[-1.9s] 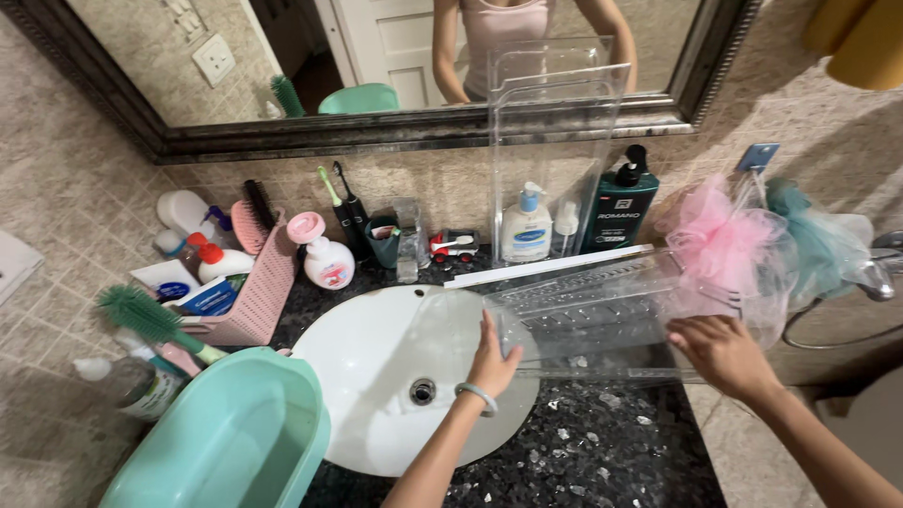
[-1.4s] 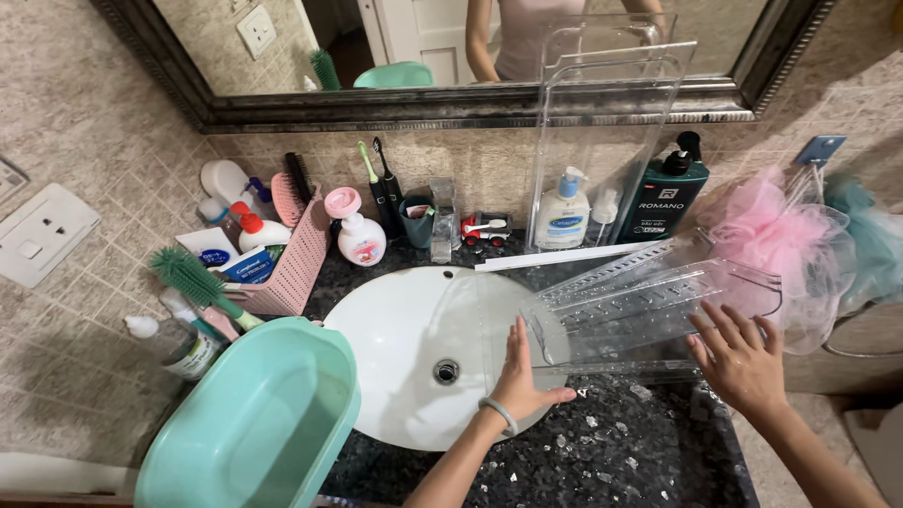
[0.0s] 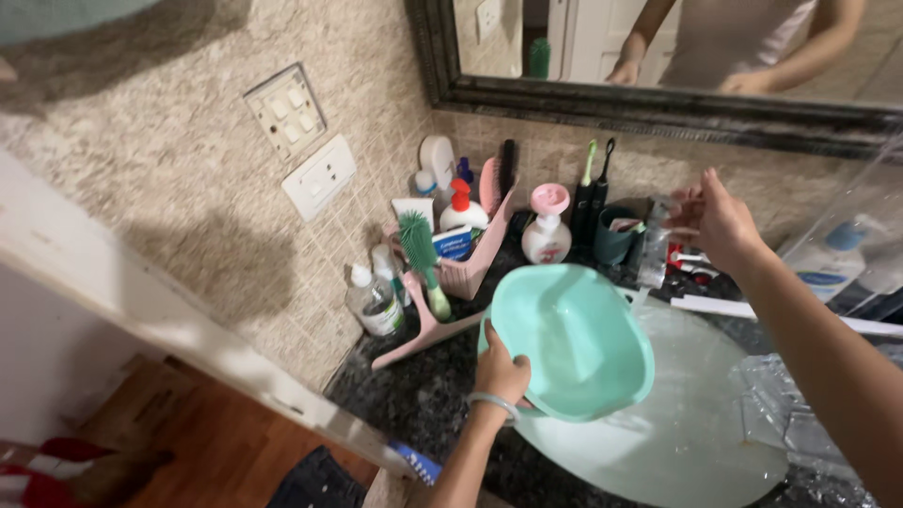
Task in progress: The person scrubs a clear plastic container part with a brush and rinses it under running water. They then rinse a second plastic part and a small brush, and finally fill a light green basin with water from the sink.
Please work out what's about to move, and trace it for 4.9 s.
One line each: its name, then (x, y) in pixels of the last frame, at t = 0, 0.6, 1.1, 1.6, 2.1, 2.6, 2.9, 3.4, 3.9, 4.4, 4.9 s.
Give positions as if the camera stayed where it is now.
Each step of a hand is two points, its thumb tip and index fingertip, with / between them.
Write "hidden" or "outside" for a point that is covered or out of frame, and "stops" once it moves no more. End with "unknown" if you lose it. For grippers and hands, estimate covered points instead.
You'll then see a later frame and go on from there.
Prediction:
light green plastic basin: (570, 341) (582, 356) (582, 359) stops
left hand: (516, 361)/(482, 317) (530, 391)/(505, 363) (530, 396)/(516, 367) (529, 397)/(524, 371) (528, 396)/(518, 372) (528, 395)/(516, 374) (528, 396)/(516, 374) (529, 397)/(517, 375) (530, 398)/(515, 370) (524, 399)/(509, 372) (523, 398)/(504, 369)
right hand: (711, 176)/(679, 203) (679, 208)/(670, 231) (682, 212)/(674, 223) (681, 208)/(677, 209) (684, 211)/(678, 215) (686, 214)/(680, 213) (687, 216)/(680, 214) (688, 214)/(681, 213) (686, 214)/(679, 212) (670, 233)/(673, 214) (663, 239)/(676, 210)

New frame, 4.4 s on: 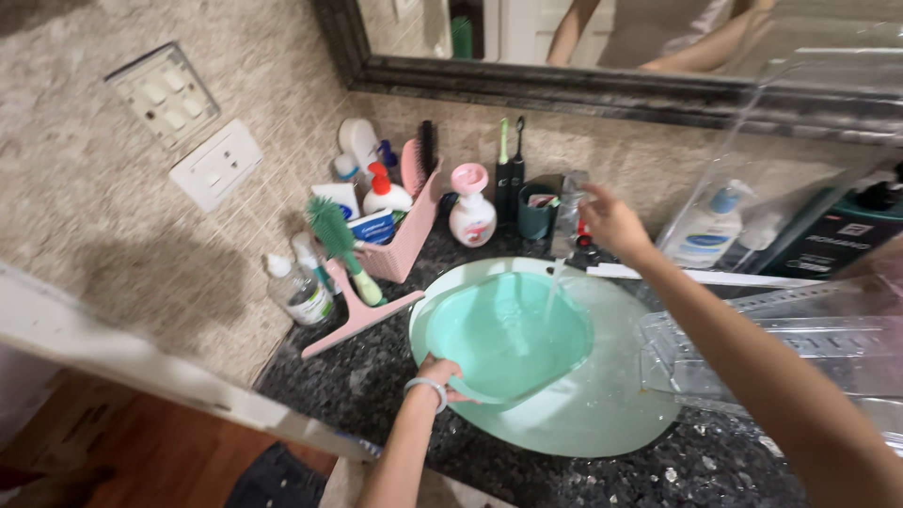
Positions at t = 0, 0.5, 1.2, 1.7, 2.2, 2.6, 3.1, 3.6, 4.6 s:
light green plastic basin: (509, 336) (507, 335) (510, 338) (505, 339) (484, 331) (440, 394) outside outside outside
left hand: (458, 373)/(446, 349) (457, 372)/(441, 347) (460, 375)/(446, 346) (454, 373)/(448, 348) (422, 377)/(413, 345) (366, 505)/(340, 462) outside outside outside
right hand: (579, 205)/(583, 188) (571, 211)/(583, 184) (573, 238)/(581, 221) (536, 377)/(534, 388) (518, 377)/(510, 386) (498, 409)/(499, 420) (304, 403)/(318, 410) outside/(3, 451) (48, 268)/(66, 272)

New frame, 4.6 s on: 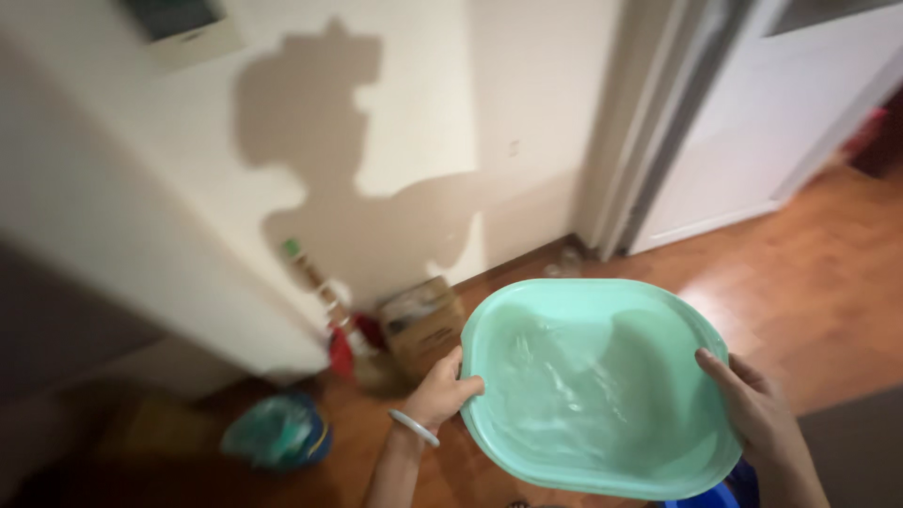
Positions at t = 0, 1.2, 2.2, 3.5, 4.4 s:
light green plastic basin: (600, 388) (873, 296) (878, 222) outside outside
left hand: (482, 381)/(491, 351) (781, 227)/(783, 222) (827, 144)/(843, 146) outside outside
right hand: (705, 358)/(692, 357) outside outside outside outside

